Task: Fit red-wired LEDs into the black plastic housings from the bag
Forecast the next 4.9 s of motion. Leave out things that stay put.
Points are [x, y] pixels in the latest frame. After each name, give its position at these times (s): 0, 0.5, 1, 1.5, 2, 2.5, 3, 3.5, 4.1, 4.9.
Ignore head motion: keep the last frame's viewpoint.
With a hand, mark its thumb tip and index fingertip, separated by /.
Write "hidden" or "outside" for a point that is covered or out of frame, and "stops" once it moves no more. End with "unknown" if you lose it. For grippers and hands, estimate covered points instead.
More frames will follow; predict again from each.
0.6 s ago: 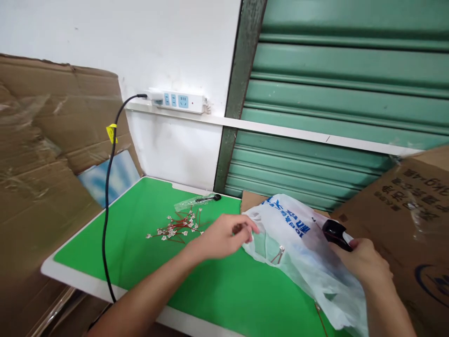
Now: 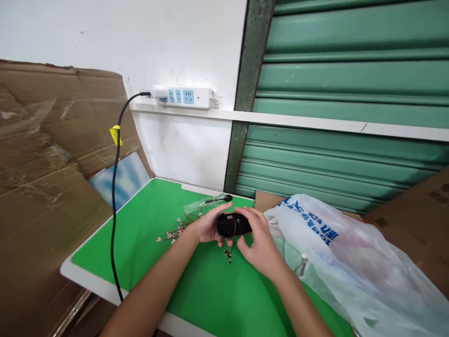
black plastic housing with red wire: [233, 225] [251, 230] [253, 227] [249, 226] [250, 226] [250, 225] [250, 226] [250, 223] [250, 225] [252, 234]
left hand: [231, 201]/[238, 228] [247, 227]/[251, 220] [245, 222]/[252, 215] [242, 223]/[251, 218] [243, 225]/[250, 216] [242, 226]/[247, 218] [242, 223]/[249, 218] [243, 227]/[247, 216] [243, 224]/[249, 217] [245, 226]/[253, 223]
right hand: [245, 235]/[236, 208] [258, 216]/[261, 216] [258, 224]/[249, 218] [253, 226]/[256, 211] [254, 226]/[255, 215] [252, 228]/[250, 226] [251, 226]/[250, 228] [251, 227]/[249, 232] [251, 225]/[248, 226] [253, 229]/[260, 200]

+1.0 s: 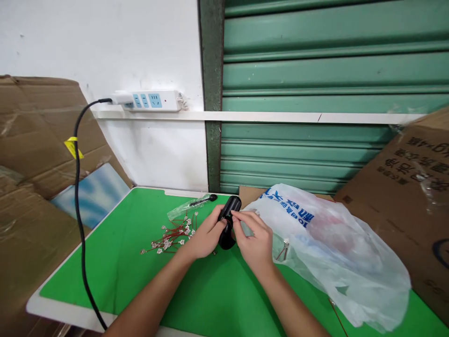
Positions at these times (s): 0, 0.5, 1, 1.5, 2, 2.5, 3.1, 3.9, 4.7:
right hand: [237, 218]/[229, 214] [233, 221]/[233, 206] [234, 220]/[233, 210] [233, 222]/[230, 221] [232, 221]/[231, 223] [233, 222]/[231, 227] [232, 220]/[230, 222] [234, 223]/[238, 195] [231, 226]/[232, 202]

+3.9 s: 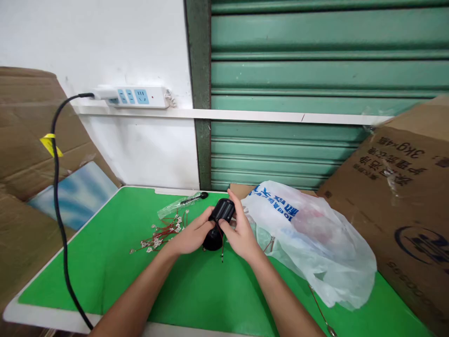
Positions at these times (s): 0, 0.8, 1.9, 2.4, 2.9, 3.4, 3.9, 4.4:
black plastic housing with red wire: [218, 224] [220, 222] [167, 194] [177, 202] [210, 224] stops
left hand: [216, 218]/[225, 214] [219, 219]/[224, 209] [167, 194]/[172, 187] [171, 193]/[184, 191] [209, 216]/[219, 209] stops
right hand: [224, 219]/[228, 191] [221, 222]/[221, 198] [210, 225]/[209, 225] [220, 229]/[214, 227] [222, 215]/[221, 209] [220, 218]/[220, 216] stops

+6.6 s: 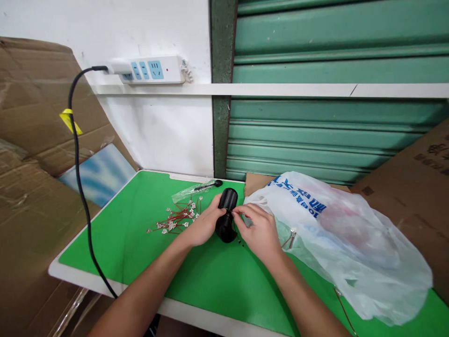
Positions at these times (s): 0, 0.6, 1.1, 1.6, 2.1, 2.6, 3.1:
left hand: [225, 208]/[231, 197] [229, 210]/[230, 199] [231, 218]/[232, 207] [229, 218]/[231, 206] [231, 216]/[232, 205] [230, 218]/[233, 203] [231, 216]/[233, 200]
right hand: [236, 212]/[233, 214] [237, 212]/[231, 212] [233, 222]/[231, 192] [231, 220]/[231, 195] [232, 220]/[232, 194] [233, 221]/[231, 195] [234, 220]/[235, 194]

